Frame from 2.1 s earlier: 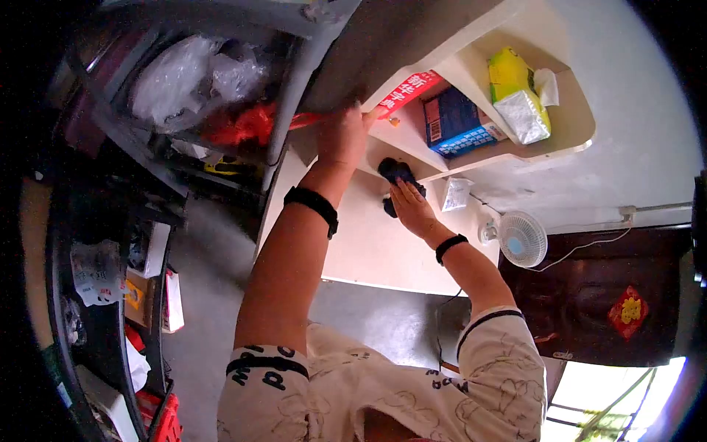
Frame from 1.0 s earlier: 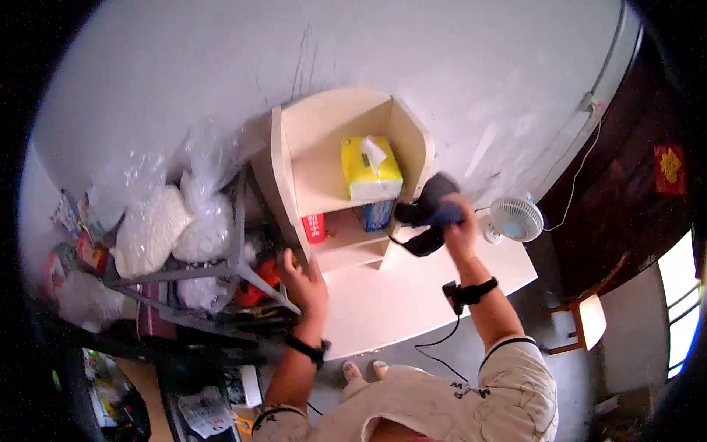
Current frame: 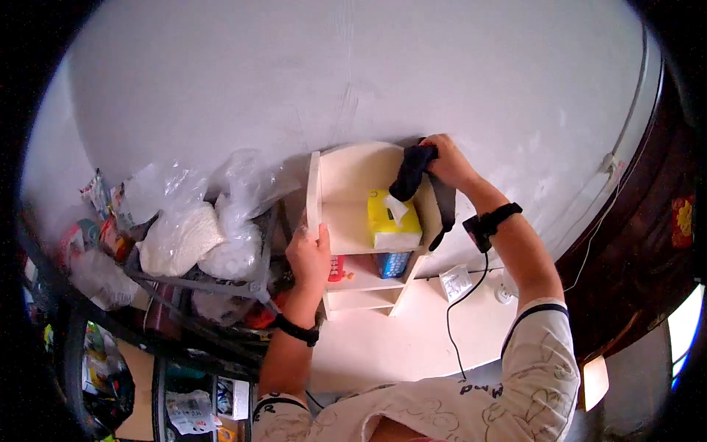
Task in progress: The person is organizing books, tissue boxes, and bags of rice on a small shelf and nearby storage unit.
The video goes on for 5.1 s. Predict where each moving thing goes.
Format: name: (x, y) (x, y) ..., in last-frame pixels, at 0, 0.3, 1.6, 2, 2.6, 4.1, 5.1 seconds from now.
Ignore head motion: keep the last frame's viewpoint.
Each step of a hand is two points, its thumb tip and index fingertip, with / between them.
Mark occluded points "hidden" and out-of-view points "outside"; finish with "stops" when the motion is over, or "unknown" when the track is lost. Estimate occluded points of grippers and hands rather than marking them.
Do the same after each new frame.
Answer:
dark blue cleaning cloth: (420, 175) (411, 176) (314, 219) (352, 156) (298, 220) (435, 287) (472, 334)
yellow tissue pack: (393, 220) (393, 220) (393, 220) (393, 220) (393, 220) (393, 220) (423, 286)
left hand: (323, 224)/(311, 209) (324, 228)/(309, 210) (326, 232)/(315, 214) (330, 247)/(311, 226) (332, 244)/(317, 223) (392, 280)/(360, 255) (402, 320)/(402, 312)
right hand: (426, 159)/(420, 144) (425, 163)/(430, 161) (326, 215)/(308, 202) (367, 129)/(354, 105) (312, 216)/(295, 191) (441, 289)/(429, 275) (479, 324)/(472, 315)

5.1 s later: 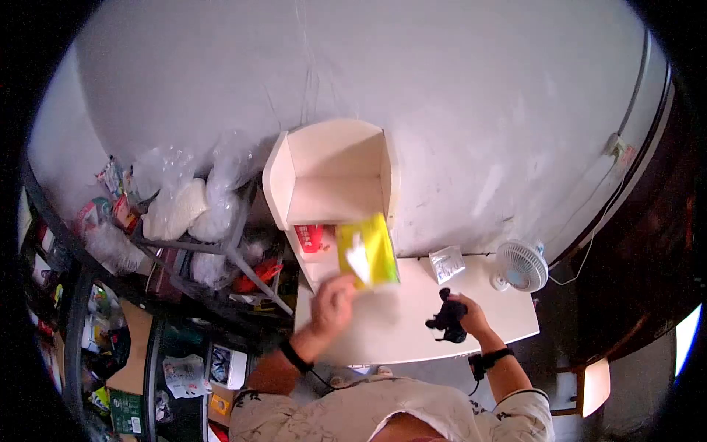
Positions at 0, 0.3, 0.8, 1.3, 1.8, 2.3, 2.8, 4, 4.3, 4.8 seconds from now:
dark blue cleaning cloth: (449, 317) (464, 330) (426, 278) (359, 217) (354, 194) (316, 197) (333, 235) (314, 217) (339, 208) (312, 203)
yellow tissue pack: (367, 252) (402, 313) (385, 302) stops
left hand: (351, 287)/(351, 278) (396, 318)/(398, 314) (387, 294)/(387, 285) (282, 172)/(265, 156) stops
right hand: (457, 307)/(450, 297) (473, 320)/(470, 313) (440, 285)/(440, 262) (342, 230)/(342, 215) (352, 187)/(358, 185) (303, 183)/(305, 181) (332, 247)/(340, 214) (315, 190)/(316, 179) (349, 204)/(354, 194) (319, 193)/(317, 182)

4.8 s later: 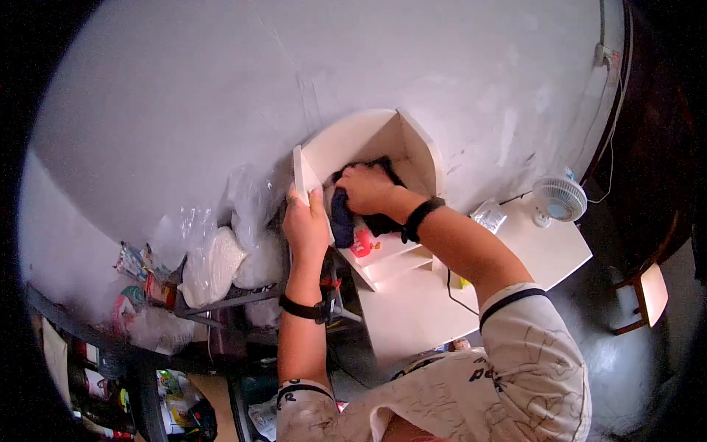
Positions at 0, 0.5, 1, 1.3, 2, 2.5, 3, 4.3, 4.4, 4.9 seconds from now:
dark blue cleaning cloth: (351, 208) (338, 193) (341, 169) (346, 176) (340, 167) (342, 169) (358, 171) (364, 171) (358, 191) (397, 132)
right hand: (355, 196)/(348, 185) (330, 176)/(323, 166) (320, 173)/(312, 158) (336, 190)/(326, 177) (328, 177)/(315, 157) (328, 183)/(313, 162) (351, 185)/(360, 155) (371, 170)/(378, 141) (369, 181)/(364, 159) (412, 100)/(388, 89)

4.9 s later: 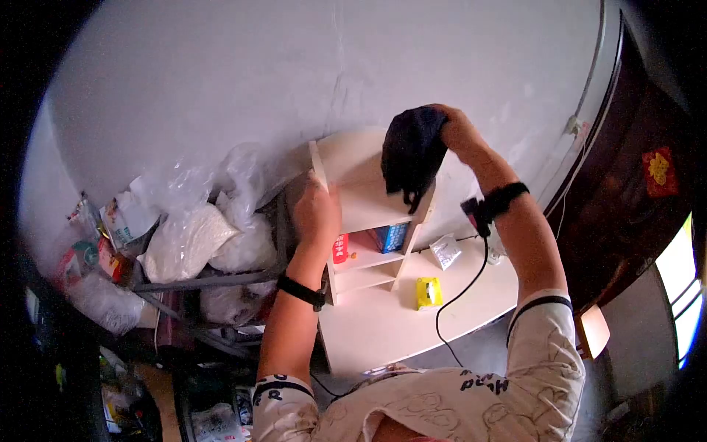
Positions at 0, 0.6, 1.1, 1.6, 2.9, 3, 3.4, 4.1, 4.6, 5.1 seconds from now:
dark blue cleaning cloth: (412, 151) (406, 157) (407, 172) (355, 208) (377, 223) (368, 225) (385, 240) (372, 241) (343, 215) (337, 220)
left hand: (331, 181)/(312, 171) (331, 181)/(311, 168) (329, 182)/(311, 171) (330, 180)/(312, 170) (334, 176)/(313, 169) (333, 175)/(312, 167) (327, 176)/(310, 167) (322, 176)/(313, 170) (310, 175)/(311, 179) (311, 175)/(311, 183)
right hand: (432, 129)/(415, 115) (414, 156)/(405, 136) (426, 174)/(416, 165) (354, 194)/(342, 188) (368, 200)/(377, 174) (351, 201)/(350, 177) (372, 215)/(357, 193) (362, 231)/(344, 219) (351, 229)/(343, 199) (337, 193)/(329, 173)

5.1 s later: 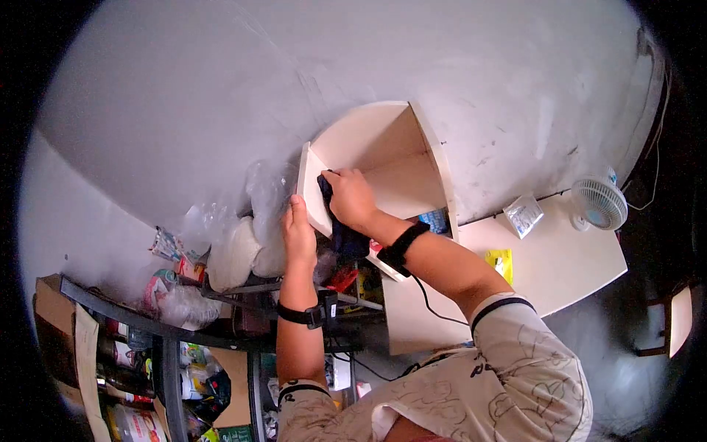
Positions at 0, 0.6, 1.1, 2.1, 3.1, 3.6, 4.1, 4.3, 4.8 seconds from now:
dark blue cleaning cloth: (342, 223) (342, 222) (382, 281) (395, 205) (403, 223) (387, 173) (357, 229) (374, 270) (500, 300)
left hand: (290, 193)/(308, 191) (293, 193)/(303, 187) (296, 193)/(303, 184) (327, 211)/(297, 183) (324, 210)/(299, 184) (324, 209)/(296, 183) (330, 208)/(313, 188) (332, 208)/(308, 188) (433, 221)/(401, 205)
right hand: (338, 194)/(325, 175) (336, 189)/(322, 174) (375, 256)/(347, 247) (414, 164)/(397, 144) (414, 210)/(413, 203) (380, 156)/(376, 121) (358, 219)/(349, 196) (383, 270)/(375, 251) (503, 289)/(508, 271)

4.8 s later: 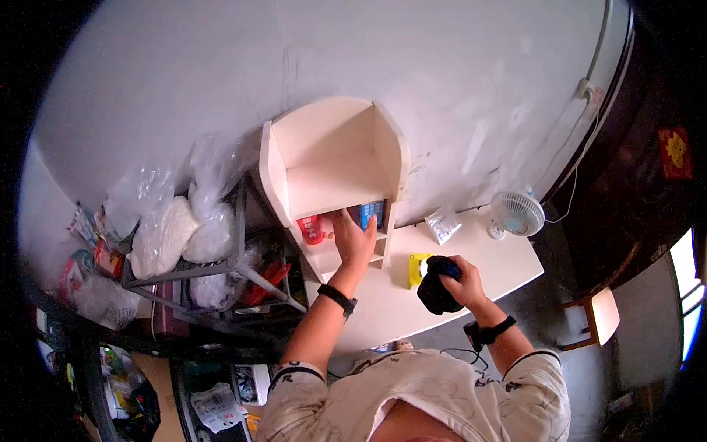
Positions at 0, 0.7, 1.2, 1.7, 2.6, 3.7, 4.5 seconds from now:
dark blue cleaning cloth: (440, 285) (466, 274) (421, 264) (410, 293) (435, 299) (432, 284) (433, 287)
thick blue dictionary: (370, 214) (347, 214) (352, 260) (364, 290) (297, 156) (285, 164) (287, 164)
left hand: (375, 214)/(346, 197) (368, 207)/(344, 205) (374, 275)/(355, 266) (359, 303)/(353, 281) (335, 168)/(296, 162) (314, 188)/(278, 173) (326, 211)/(304, 206)
right hand: (442, 275)/(444, 260) (472, 265)/(472, 252) (413, 276)/(419, 253) (393, 262)/(380, 264) (428, 275)/(419, 279) (425, 260)/(416, 267) (428, 260)/(419, 267)

